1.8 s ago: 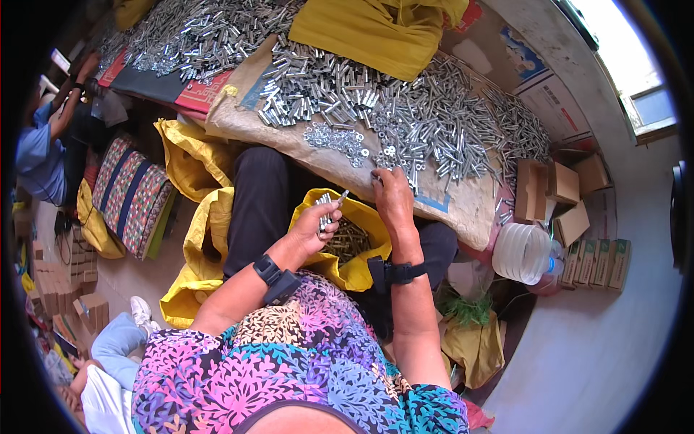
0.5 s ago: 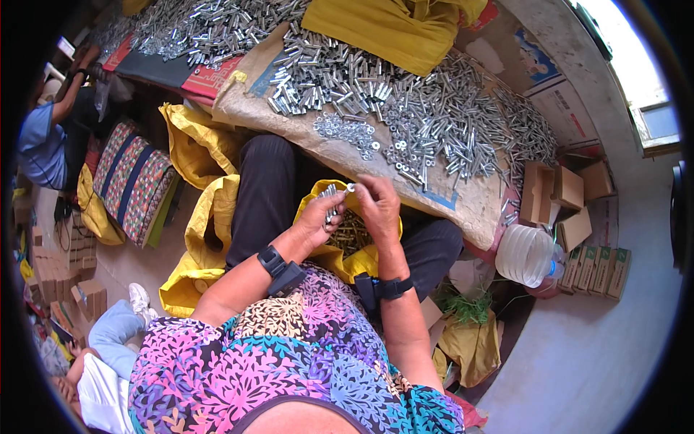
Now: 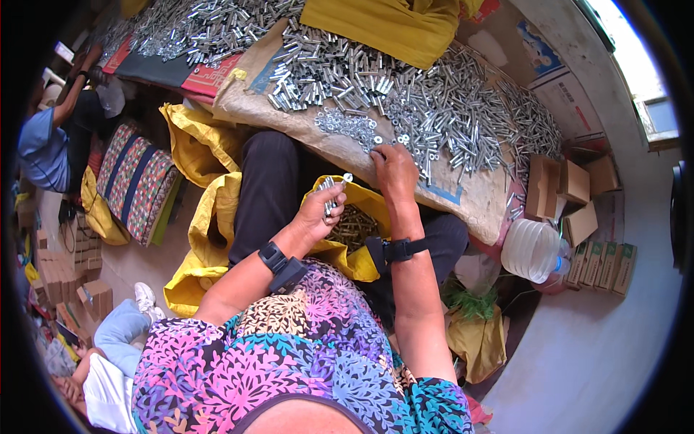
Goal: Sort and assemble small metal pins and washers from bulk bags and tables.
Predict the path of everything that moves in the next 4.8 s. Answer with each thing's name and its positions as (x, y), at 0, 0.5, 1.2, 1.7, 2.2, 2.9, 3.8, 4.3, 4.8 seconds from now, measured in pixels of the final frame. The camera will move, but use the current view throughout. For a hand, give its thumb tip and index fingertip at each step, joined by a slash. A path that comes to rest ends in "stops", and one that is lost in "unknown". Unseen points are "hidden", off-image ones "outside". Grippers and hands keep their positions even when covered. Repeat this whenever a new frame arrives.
silver sleeved bolt: (344, 182) (345, 185) (347, 193) (339, 177) (337, 176) (343, 180) (348, 184) (350, 192) (356, 199)
left hand: (339, 185)/(341, 188) (341, 189)/(342, 190) (342, 195)/(342, 197) (334, 183)/(336, 185) (332, 183)/(334, 183) (337, 187)/(337, 189) (340, 189)/(341, 192) (343, 193)/(343, 196) (351, 199)/(349, 201)
right hand: (374, 154)/(379, 152) (377, 170)/(377, 168) (359, 195)/(359, 189) (339, 249)/(342, 231) (334, 276)/(326, 268) (410, 175)/(411, 169) (391, 159)/(396, 154) (362, 192)/(357, 182) (364, 192)/(373, 194)

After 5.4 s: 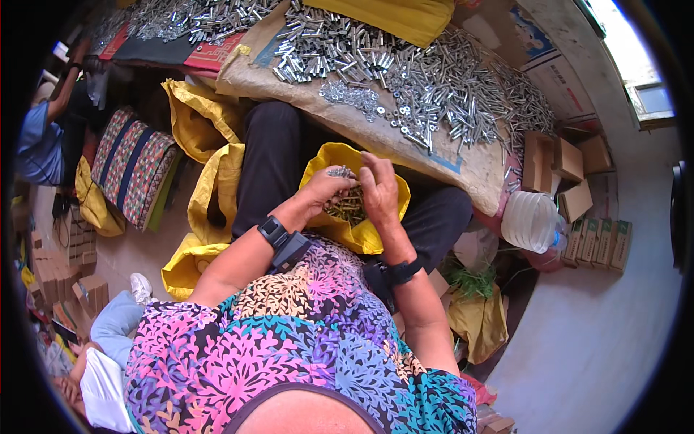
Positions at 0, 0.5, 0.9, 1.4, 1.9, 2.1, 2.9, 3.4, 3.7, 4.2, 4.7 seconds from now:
bunch of silver bolts: (340, 177) (338, 177) (332, 166) (329, 166) (327, 169) (328, 170) (331, 174) (332, 175) (332, 176) (334, 176) (327, 171)
silver sleeved bolt: hidden (359, 173) (356, 155) (351, 153) (349, 156) (349, 157) (356, 161) (358, 168) (358, 168) (355, 169) (347, 160)
flat silver washer: hidden hidden hidden hidden hidden hidden (367, 156) (365, 164) (365, 165) (360, 165) (351, 155)
left hand: (355, 181)/(353, 182) (353, 173)/(355, 174) (345, 158)/(349, 160) (341, 158)/(343, 159) (340, 160)/(340, 163) (340, 161)/(340, 163) (344, 164)/(347, 165) (348, 170)/(348, 170) (347, 170)/(349, 170) (345, 169)/(350, 172) (339, 162)/(340, 167)
right hand: (361, 170)/(365, 156) (368, 166)/(367, 165) (376, 139)/(377, 134) (384, 126)/(387, 125) (395, 133)/(397, 134) (387, 130)/(390, 128) (370, 157)/(368, 152) (371, 163)/(366, 155) (373, 163)/(366, 155) (366, 166)/(359, 160) (393, 144)/(396, 136)

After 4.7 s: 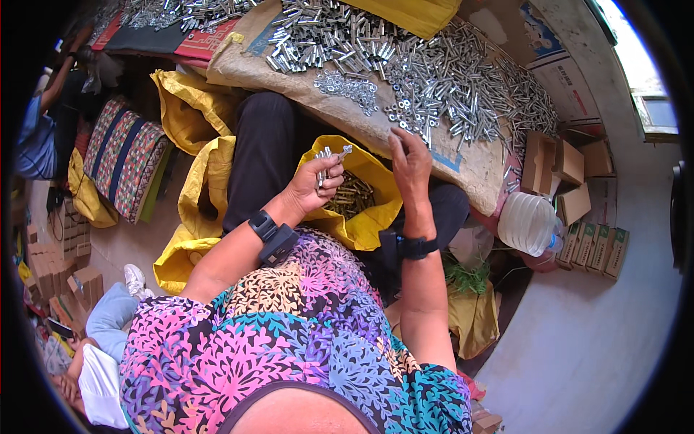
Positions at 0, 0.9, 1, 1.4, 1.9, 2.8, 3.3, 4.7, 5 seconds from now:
bunch of silver bolts: (322, 165) (323, 167) (324, 167) (326, 170) (332, 177) (338, 171) (339, 175) (324, 162) (324, 163)
silver sleeved bolt: (343, 154) (345, 153) (345, 155) (350, 161) (355, 171) (366, 180) hidden hidden hidden
left hand: (334, 156)/(335, 161) (336, 156)/(336, 160) (337, 157)/(339, 160) (340, 162)/(342, 164) (346, 171)/(347, 173) (357, 176)/(356, 178) (352, 187)/(356, 185) (338, 154)/(338, 158) (338, 155)/(338, 159)
right hand: (391, 139)/(395, 131) (363, 148)/(361, 139) (358, 153)/(354, 143) (361, 163)/(357, 152) (361, 167)/(369, 168) (411, 152)/(390, 130) (353, 169)/(352, 165) (378, 92)/(380, 88) (388, 103)/(392, 102)

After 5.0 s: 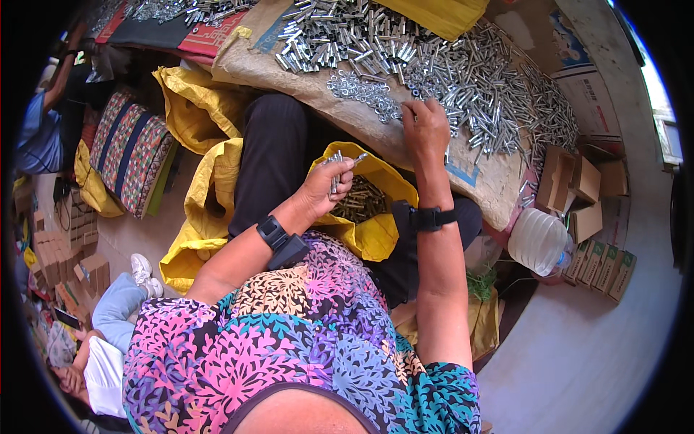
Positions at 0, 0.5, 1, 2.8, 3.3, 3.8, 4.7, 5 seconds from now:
right hand: (405, 109)/(410, 109) (375, 167)/(377, 163) (388, 151)/(392, 148) (367, 163)/(368, 159) (396, 130)/(400, 120) (398, 125)/(402, 121) (376, 166)/(375, 158) (376, 168)/(377, 161)

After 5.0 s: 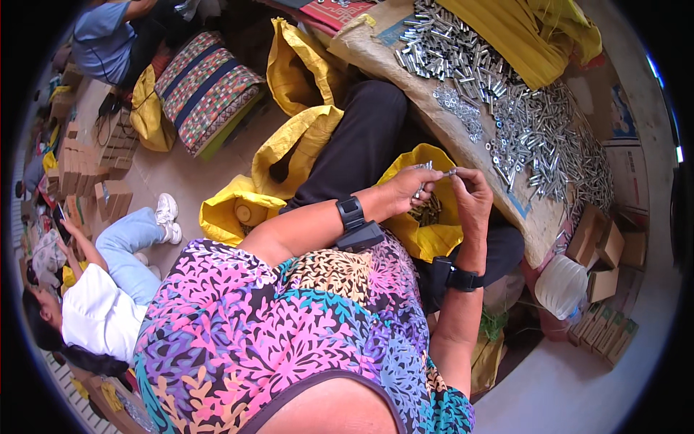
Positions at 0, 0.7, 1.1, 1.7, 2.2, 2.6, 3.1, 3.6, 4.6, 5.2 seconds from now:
bunch of silver bolts: (423, 176) (421, 179) (430, 193) (427, 182) (418, 177) (416, 171) (416, 171) (416, 169) (402, 151) (404, 159)
silver sleeved bolt: hidden hidden hidden hidden (444, 177) (441, 167) (441, 164) (440, 162) (423, 140) (428, 148)
flat silver washer: hidden hidden hidden hidden hidden hidden hidden (446, 160) (427, 138) (432, 147)
left hand: (438, 173)/(436, 178) (439, 175)/(434, 179) (446, 198)/(440, 199) (440, 195)/(438, 195) (436, 174)/(435, 175) (433, 166)/(429, 170) (431, 163)/(428, 166) (432, 162)/(430, 165) (416, 140)/(419, 145) (420, 148)/(423, 153)
right hand: (454, 177)/(456, 171) (454, 179)/(454, 172) (463, 170)/(457, 176) (441, 182)/(441, 181) (457, 172)/(456, 171) (484, 151)/(489, 151) (461, 167)/(465, 164) (445, 164)/(450, 160) (479, 123)/(488, 112) (469, 130)/(474, 123)

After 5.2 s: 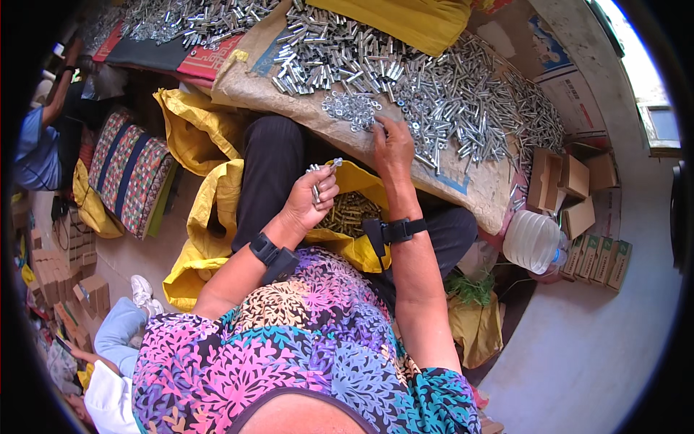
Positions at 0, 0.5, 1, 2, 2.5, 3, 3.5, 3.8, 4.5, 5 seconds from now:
bunch of silver bolts: (314, 184) (316, 185) (317, 186) (320, 189) (323, 192) (325, 194) (325, 194) (326, 195) (326, 196) (334, 201)
silver sleeved bolt: (335, 165) (337, 166) (339, 169) (340, 172) (344, 175) (348, 176) (349, 178) (348, 177) (348, 178) (353, 184)
flat silver washer: (338, 162) (339, 163) (341, 165) (343, 169) (347, 171) (351, 173) (352, 175) (353, 174) (351, 174) hidden
left hand: (327, 168)/(332, 172) (327, 169)/(332, 171) (329, 172)/(333, 175) (332, 174)/(335, 178) (336, 175)/(337, 180) (339, 178)/(339, 183) (339, 179)/(338, 183) (340, 178)/(335, 184) (339, 179)/(339, 184) (347, 181)/(346, 186)
right hand: (375, 127)/(379, 117) (373, 117)/(376, 112) (375, 111)/(380, 110) (386, 125)/(390, 123) (388, 152)/(389, 153) (363, 175)/(366, 173) (372, 172)/(376, 166) (405, 147)/(413, 142) (371, 166)/(371, 159) (365, 185)/(361, 175)

